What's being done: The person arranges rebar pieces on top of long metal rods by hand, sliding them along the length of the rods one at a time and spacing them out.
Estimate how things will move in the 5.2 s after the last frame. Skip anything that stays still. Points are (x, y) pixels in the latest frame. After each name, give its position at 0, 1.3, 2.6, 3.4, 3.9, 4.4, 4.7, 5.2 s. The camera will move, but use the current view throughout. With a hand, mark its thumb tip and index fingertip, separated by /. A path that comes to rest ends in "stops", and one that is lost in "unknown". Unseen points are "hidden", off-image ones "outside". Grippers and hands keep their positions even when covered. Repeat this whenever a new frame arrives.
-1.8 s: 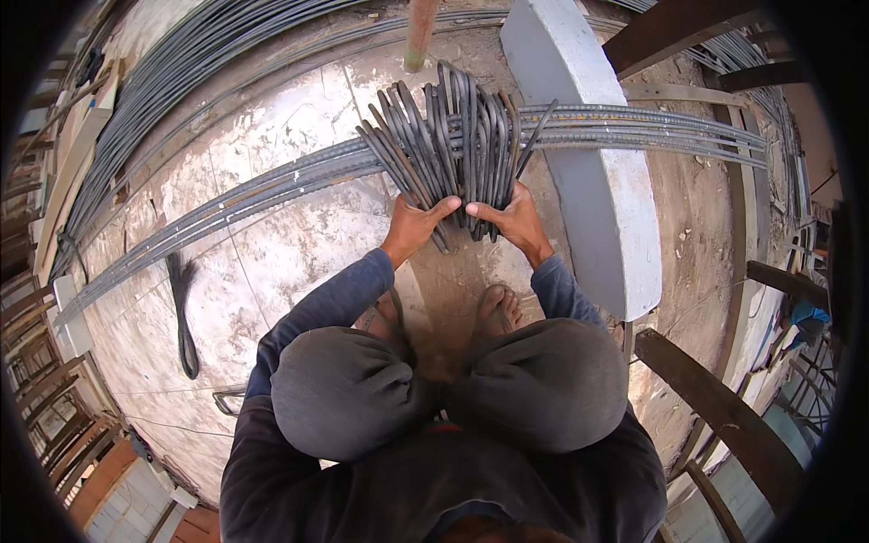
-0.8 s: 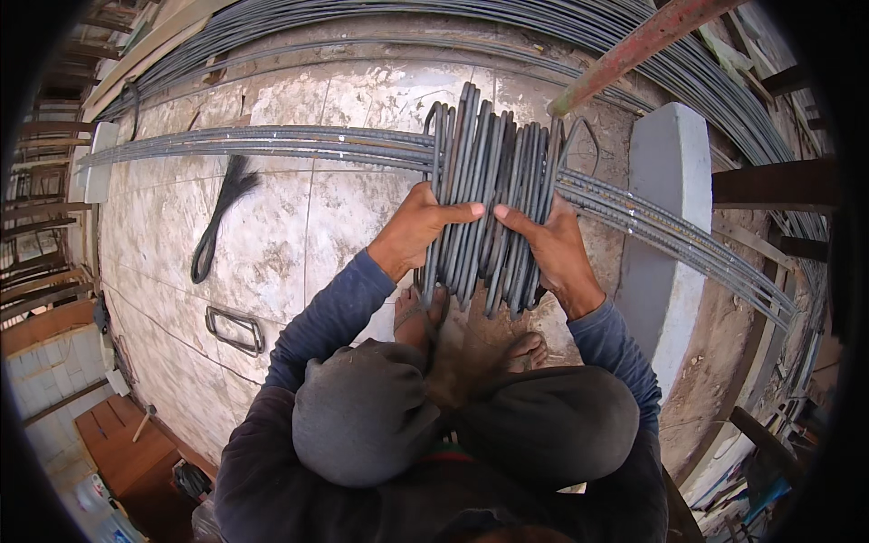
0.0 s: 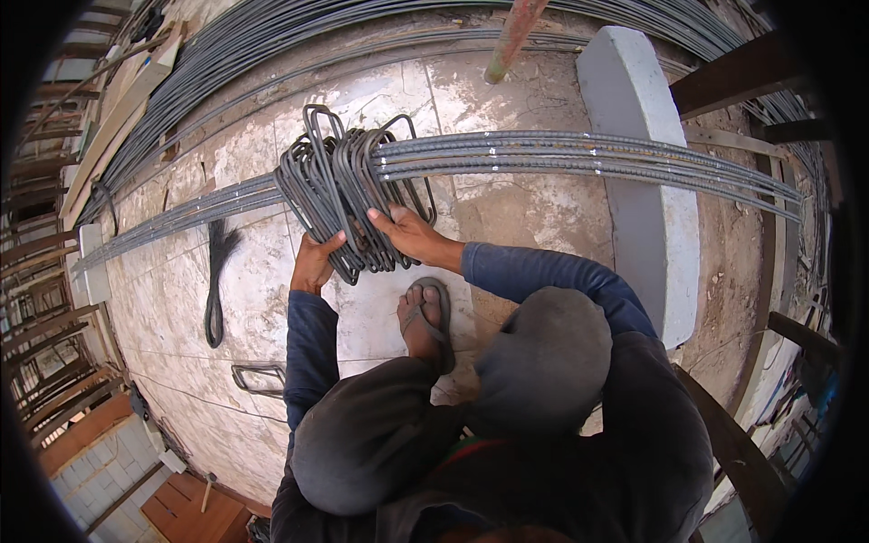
large bundle of rebar stirrups: (346, 194) (347, 195) (357, 198) (355, 216) (348, 220) (346, 216) (345, 224) (345, 214)
bunch of long steel rods: (448, 153) (457, 150) (516, 155) (487, 165) (446, 159) stops
long steel rod: hidden hidden hidden hidden (477, 213) (429, 206) stops
left hand: (344, 233)/(342, 214) (234, 211)/(257, 201) (359, 176)/(392, 182) (336, 196)/(395, 226) (337, 197)/(398, 229) (345, 182)/(404, 200) (322, 194)/(379, 202) (339, 190)/(392, 199)
right hand: (371, 211)/(366, 215) (633, 163)/(600, 157) (624, 166)/(597, 169) (623, 166)/(601, 164) (621, 210)/(603, 213) (471, 275)/(458, 237) (427, 298)/(428, 261) (335, 248)/(363, 248)

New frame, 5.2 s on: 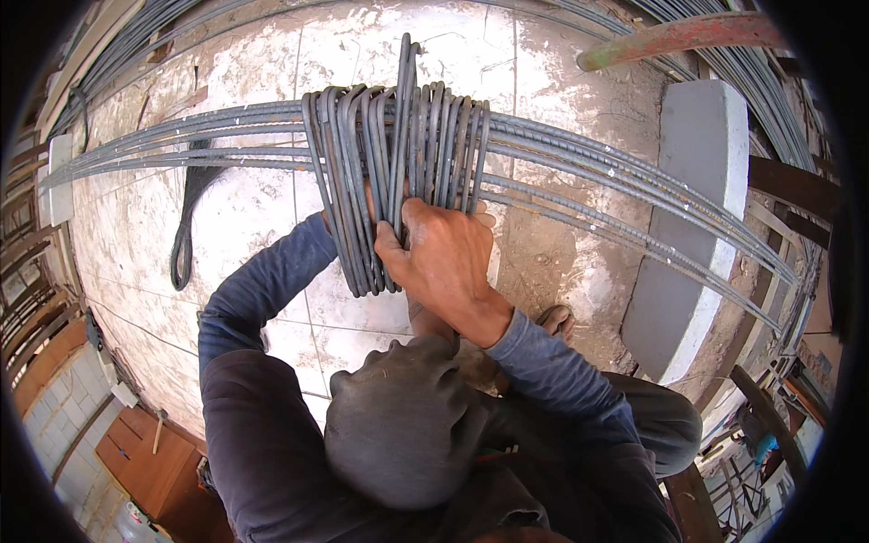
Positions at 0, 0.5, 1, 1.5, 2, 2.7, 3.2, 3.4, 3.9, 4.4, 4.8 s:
large bundle of rebar stirrups: (394, 179) (398, 188) (407, 191) (390, 190) (372, 174) (404, 187) hidden hidden hidden hidden hidden
long steel rod: (509, 201) (509, 201) (529, 204) (505, 200) (505, 200) (505, 200) (505, 200) (305, 161) (306, 193) (309, 181) (311, 191)
left hand: (394, 146)/(458, 175) (405, 151)/(463, 184) (414, 165)/(466, 198) (398, 166)/(439, 191) (334, 183)/(367, 190) (362, 229)/(365, 216) (215, 168)/(245, 164) (210, 144)/(227, 136) (216, 178)/(230, 174) (211, 148)/(225, 143) (215, 168)/(225, 164)
right hand: (380, 227)/(416, 234) (396, 295)/(427, 297) (607, 220)/(580, 211) (497, 240)/(457, 224) (425, 181)/(381, 200) (448, 182)/(402, 193) unknown

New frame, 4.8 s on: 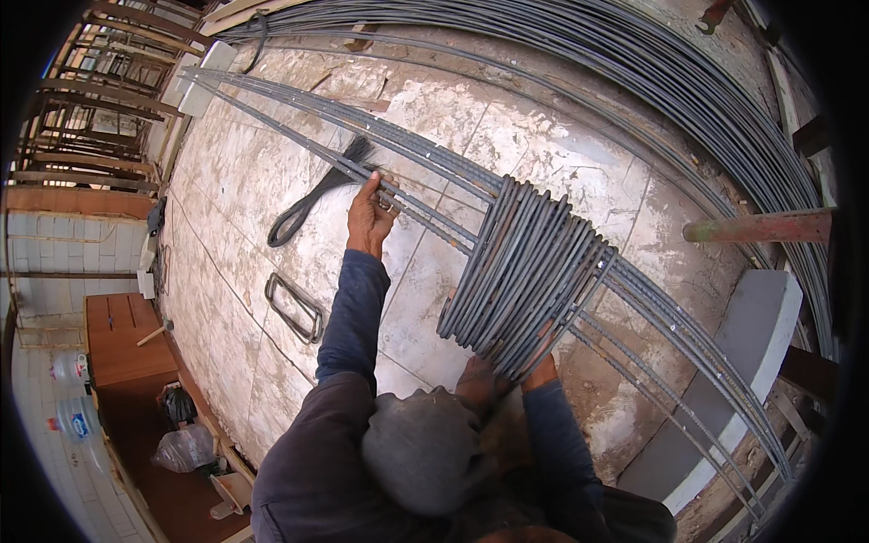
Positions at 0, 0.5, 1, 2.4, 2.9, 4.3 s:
long steel rod: (451, 240) (458, 233) (458, 233) (454, 232) (454, 232) (419, 302)
left hand: (375, 173)/(383, 175) (356, 124)/(363, 124) (355, 134)/(359, 133) (388, 152)/(368, 138) (401, 235)/(397, 211) (379, 267)/(381, 259)

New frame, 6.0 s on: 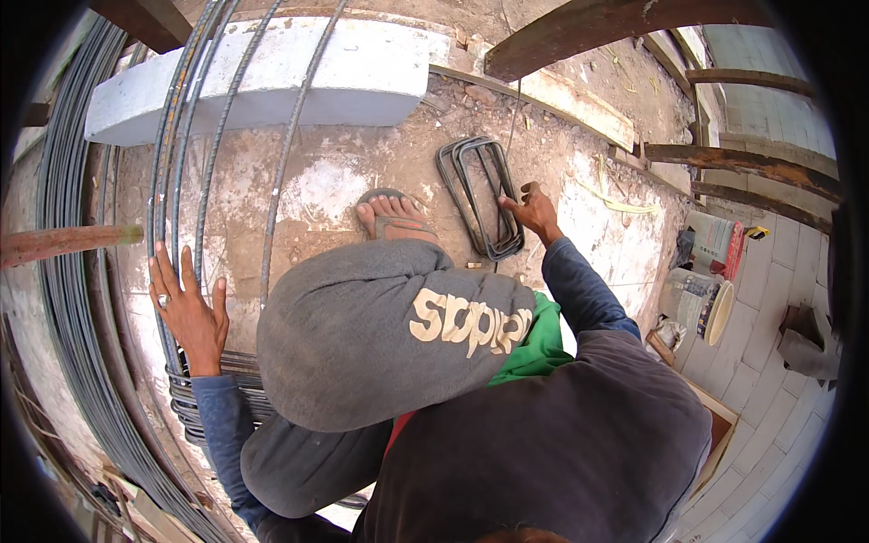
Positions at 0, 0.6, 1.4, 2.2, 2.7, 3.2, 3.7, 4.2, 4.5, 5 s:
small bundle of rebar stirrups: (479, 197) (479, 197) (479, 197) (479, 197) (474, 193) (497, 196) (500, 181) (521, 134) (550, 33) outside
left hand: (216, 278)/(185, 243) (212, 274)/(168, 254) (185, 358)/(163, 352) (177, 378)/(172, 368) (170, 381)/(165, 370) (171, 379)/(164, 369) (174, 376)/(165, 368) (179, 364)/(169, 357) (180, 356)/(168, 351) (177, 362)/(168, 358)
right hand: (505, 198)/(525, 195) (514, 192)/(516, 195) (436, 87)/(443, 80) outside (467, 197)/(487, 194) (488, 219)/(492, 220) (511, 196)/(510, 190) (530, 142)/(522, 132) (571, 9)/(559, 10) outside

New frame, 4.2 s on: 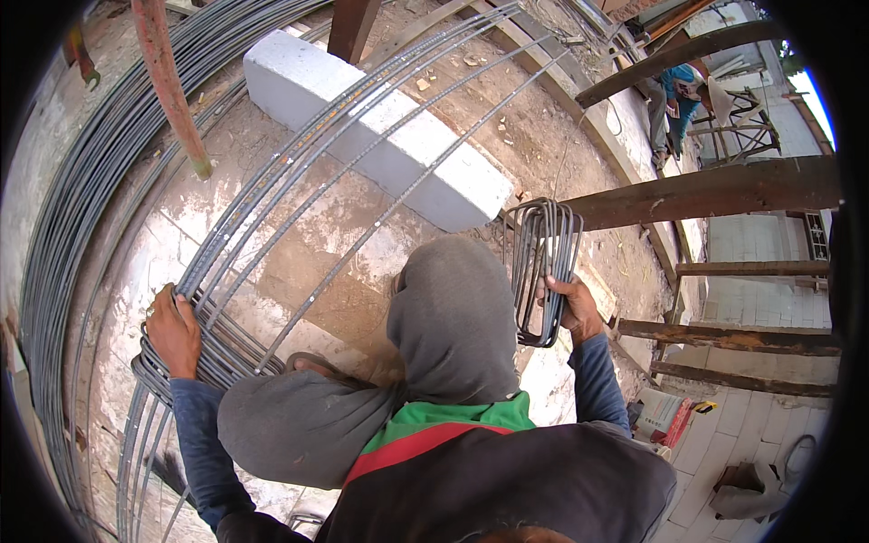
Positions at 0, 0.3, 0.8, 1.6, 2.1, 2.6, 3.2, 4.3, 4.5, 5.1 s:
small bundle of rebar stirrups: (545, 271) (592, 219) (585, 124) (578, 65) (548, 38) (540, 38) (536, 24) (517, 27) stops
bunch of long steel rods: (224, 244) (224, 244) (224, 244) (224, 244) (224, 244) (224, 244) (300, 152) (344, 111) (348, 103) (366, 88)
left hand: (178, 297)/(170, 285) (186, 291)/(175, 280) (178, 294)/(167, 286) (414, 65)/(379, 52) (421, 73)/(385, 65) (447, 57)/(416, 40) (453, 59)/(433, 43) (452, 61)/(436, 46) (451, 60)/(435, 45) (448, 73)/(433, 39)
right hand: (550, 278)/(546, 271) (611, 198)/(604, 197) (593, 102)/(588, 101) (582, 60)/(578, 61) (551, 35)/(548, 38) (542, 38)/(539, 40) (538, 21)/(535, 25) (518, 16)/(514, 25) (512, 18)/(508, 31) (524, 48)/(531, 43)

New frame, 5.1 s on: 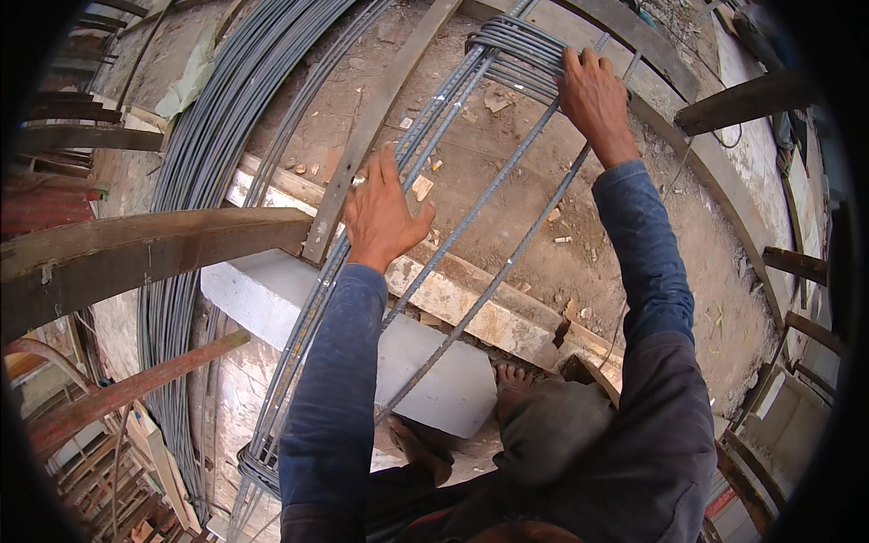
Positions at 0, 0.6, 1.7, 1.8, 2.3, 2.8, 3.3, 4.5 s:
small bundle of rebar stirrups: (532, 62) (540, 62) (467, 197) stops
bunch of long steel rods: (292, 360) (399, 164) (330, 294) (327, 293) (332, 286) (331, 291) (326, 293) (323, 300)
left hand: (423, 210)/(384, 154) (408, 210)/(378, 152) (355, 234)/(352, 240) (354, 232)/(350, 241) (349, 235)/(346, 246) (348, 233)/(342, 249) (346, 233)/(343, 243) (348, 231)/(348, 242)
right hand: (561, 77)/(572, 63) (553, 52)/(557, 48) (547, 67)/(560, 54) (570, 53)/(577, 45) (549, 66)/(564, 63) (523, 116)/(534, 115) (526, 110)/(543, 107) (452, 102)/(471, 68)

